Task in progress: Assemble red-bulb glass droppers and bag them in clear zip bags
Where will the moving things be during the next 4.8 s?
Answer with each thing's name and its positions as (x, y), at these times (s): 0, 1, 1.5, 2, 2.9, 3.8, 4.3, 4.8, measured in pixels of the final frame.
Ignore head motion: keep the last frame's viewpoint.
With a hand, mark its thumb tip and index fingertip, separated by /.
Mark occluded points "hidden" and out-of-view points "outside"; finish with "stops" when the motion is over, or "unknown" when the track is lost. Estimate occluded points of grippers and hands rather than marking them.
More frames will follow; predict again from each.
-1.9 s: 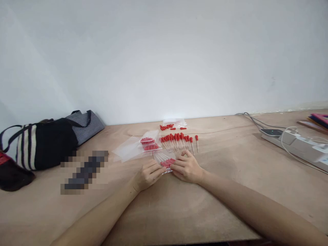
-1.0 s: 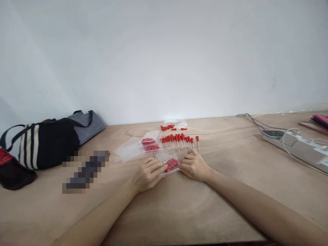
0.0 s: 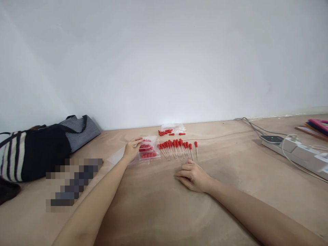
clear zip bag: hidden (153, 183) (162, 183) (165, 184) (165, 182) (165, 181) (166, 180) (167, 179)
clear zip bag: hidden hidden (122, 169) (122, 179) (123, 176) stops
left hand: (143, 141)/(146, 140) (150, 213)/(157, 190) (139, 175)/(133, 164) (153, 187)/(155, 172) (183, 196)/(180, 171) (182, 193)/(179, 169) (176, 190)/(176, 168) (176, 190)/(176, 168)
right hand: (179, 178)/(176, 178) (179, 177)/(178, 177) (179, 194)/(172, 180) (183, 199)/(174, 183) (189, 191)/(183, 185) (193, 220)/(174, 189) (189, 190)/(179, 174) (194, 144)/(197, 145)

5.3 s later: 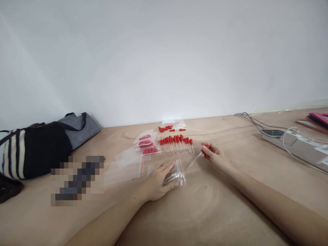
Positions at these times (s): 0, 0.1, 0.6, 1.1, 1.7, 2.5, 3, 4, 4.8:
red-bulb glass dropper: (199, 154) (197, 158) (181, 171) (174, 179) stops
red-bulb glass dropper: (192, 146) (192, 146) (192, 146) (192, 146) (192, 146) (200, 157) (182, 168) (173, 174) (173, 174)
red-bulb glass dropper: hidden hidden hidden hidden hidden (189, 145) (189, 145) (189, 145) (199, 162)
left hand: (178, 185)/(176, 163) (178, 185)/(176, 163) (178, 184)/(176, 163) (182, 188)/(179, 162) (170, 188)/(171, 168) (169, 188)/(171, 169) (170, 187)/(171, 167) stops
right hand: (203, 146)/(202, 145) (202, 149)/(200, 148) (186, 173)/(184, 167) (181, 181)/(181, 174) (193, 152)/(194, 151) (203, 143)/(205, 148) (190, 158)/(192, 159) (188, 139)/(189, 139) (205, 148)/(206, 152)

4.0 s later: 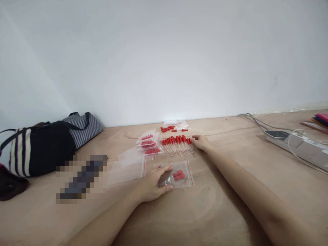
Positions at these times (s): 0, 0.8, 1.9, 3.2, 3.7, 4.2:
red-bulb glass dropper: (192, 145) (202, 162) (177, 181) (177, 180) (177, 180) hidden
red-bulb glass dropper: hidden (190, 145) (190, 145) (203, 159) (191, 161) (179, 166)
right hand: (191, 139)/(191, 139) (208, 148)/(209, 153) (184, 182)/(187, 172) (209, 147)/(210, 150) (198, 153)/(201, 155) (182, 163)/(183, 162)

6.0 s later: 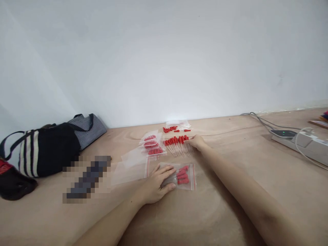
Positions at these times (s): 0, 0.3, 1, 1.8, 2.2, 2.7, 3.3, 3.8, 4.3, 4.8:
clear zip bag: (177, 177) (177, 177) (179, 173) (180, 173) (180, 173) (180, 177) (180, 176) (175, 168) stops
red-bulb glass dropper: (190, 143) (190, 140) (205, 161) (187, 180) (183, 181) hidden hidden hidden hidden hidden
left hand: (174, 186)/(177, 170) (175, 186)/(177, 170) (175, 181)/(178, 168) (176, 183)/(179, 169) (175, 183)/(179, 169) (176, 187)/(180, 171) (173, 180)/(176, 173) (171, 186)/(173, 187) (170, 184)/(173, 180) (170, 180)/(170, 182)
right hand: (185, 142)/(189, 143) (187, 138)/(190, 141) (205, 156)/(207, 155) (194, 180)/(195, 178) (189, 183)/(196, 175) (193, 169)/(188, 165) (201, 189)/(194, 183) (193, 181)/(189, 178) (189, 175)/(188, 173) (192, 177)/(191, 176)

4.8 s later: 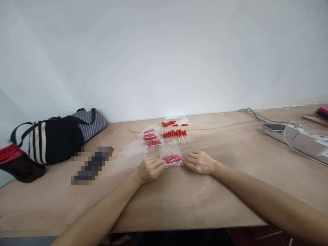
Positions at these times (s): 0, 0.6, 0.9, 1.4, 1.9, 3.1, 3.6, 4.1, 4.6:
clear zip bag: (171, 155) (171, 154) (172, 152) (170, 154) (170, 155) (203, 134) stops
clear zip bag: (129, 161) (129, 161) (129, 161) (129, 161) (129, 161) (157, 161) (167, 160) (170, 162) (170, 166)
red-bulb glass dropper: hidden hidden hidden hidden hidden (186, 137) (186, 137) (188, 136) (198, 148)
left hand: (165, 166)/(166, 168) (170, 164)/(171, 165) (172, 164)/(173, 164) (170, 163)/(166, 167) (163, 168)/(153, 170) (174, 167)/(169, 161) (176, 166)/(178, 156) (178, 168)/(180, 158) (182, 178)/(181, 157)
right hand: (186, 164)/(185, 164) (182, 163)/(183, 164) (176, 164)/(178, 165) (180, 163)/(182, 165) (183, 165)/(185, 167) (209, 137)/(210, 135) (190, 137)/(191, 136) (185, 137)/(187, 135) (195, 144)/(200, 142)

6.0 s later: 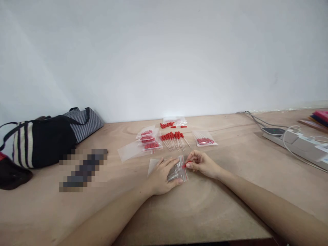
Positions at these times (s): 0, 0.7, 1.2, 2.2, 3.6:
red-bulb glass dropper: (182, 168) (176, 171) (174, 171) stops
red-bulb glass dropper: (184, 139) (184, 139) (184, 139) (191, 136) (178, 172)
left hand: (183, 182)/(180, 161) (171, 183)/(174, 166) (174, 182)/(178, 167) (166, 178)/(172, 169) (167, 177)/(172, 164)
right hand: (188, 166)/(189, 162) (187, 172)/(187, 166) (181, 170)/(184, 164) (187, 137)/(190, 127) (184, 173)/(185, 171)

